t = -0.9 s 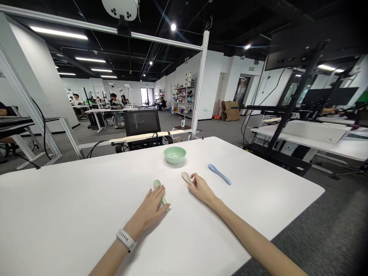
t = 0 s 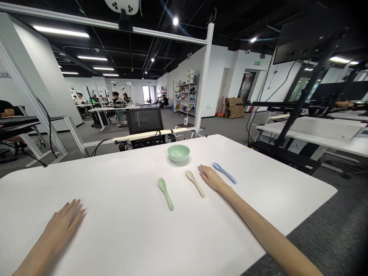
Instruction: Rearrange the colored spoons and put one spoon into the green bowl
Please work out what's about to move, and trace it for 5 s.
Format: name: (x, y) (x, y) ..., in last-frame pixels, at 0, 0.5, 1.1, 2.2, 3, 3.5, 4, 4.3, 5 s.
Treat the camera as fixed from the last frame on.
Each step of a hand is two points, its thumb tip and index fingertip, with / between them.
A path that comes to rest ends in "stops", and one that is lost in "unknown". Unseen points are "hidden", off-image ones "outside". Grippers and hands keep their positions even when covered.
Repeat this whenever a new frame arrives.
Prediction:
beige plastic spoon: (195, 183) (195, 183) (195, 183) (195, 183) (195, 183) (194, 174) (181, 154) stops
left hand: (80, 211)/(79, 201) (78, 217)/(76, 208) stops
right hand: (201, 173)/(197, 168) (201, 173)/(197, 171) (201, 174)/(197, 171) (200, 174)/(195, 172) (201, 174)/(198, 171) (197, 178)/(195, 177) (181, 154)/(183, 154) (182, 156)/(181, 157) (201, 173)/(197, 168)

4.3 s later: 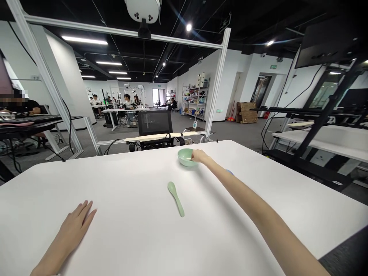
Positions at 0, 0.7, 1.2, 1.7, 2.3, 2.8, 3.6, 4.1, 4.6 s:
beige plastic spoon: (189, 159) (191, 160) (191, 160) (191, 160) (195, 152) (208, 186) (207, 185) (209, 189) (209, 189)
blue plastic spoon: (229, 172) (229, 172) (229, 172) (229, 172) (229, 172) (229, 172) (229, 172) (229, 172) (222, 175)
left hand: (91, 212)/(90, 203) (91, 212)/(89, 204) (89, 212)/(89, 204) (90, 212)/(89, 203) (92, 212)/(90, 203) (91, 212)/(89, 203) (92, 212)/(90, 203) (91, 213)/(90, 204) (143, 194)/(144, 195)
right hand: (192, 160)/(191, 161) (212, 179)/(208, 174) (214, 181)/(210, 178) (196, 155)/(195, 158) (195, 154)/(194, 153) (210, 188)/(206, 183) (208, 188)/(204, 185) (220, 178)/(220, 174) (218, 176)/(214, 176)

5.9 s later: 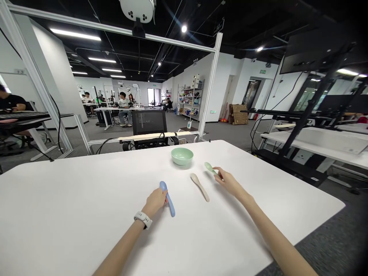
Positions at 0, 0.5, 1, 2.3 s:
green plastic spoon: (214, 172) (224, 177) stops
right hand: (214, 176)/(211, 172) (226, 179)/(221, 176) (228, 180)/(224, 176) (226, 180)/(226, 177)

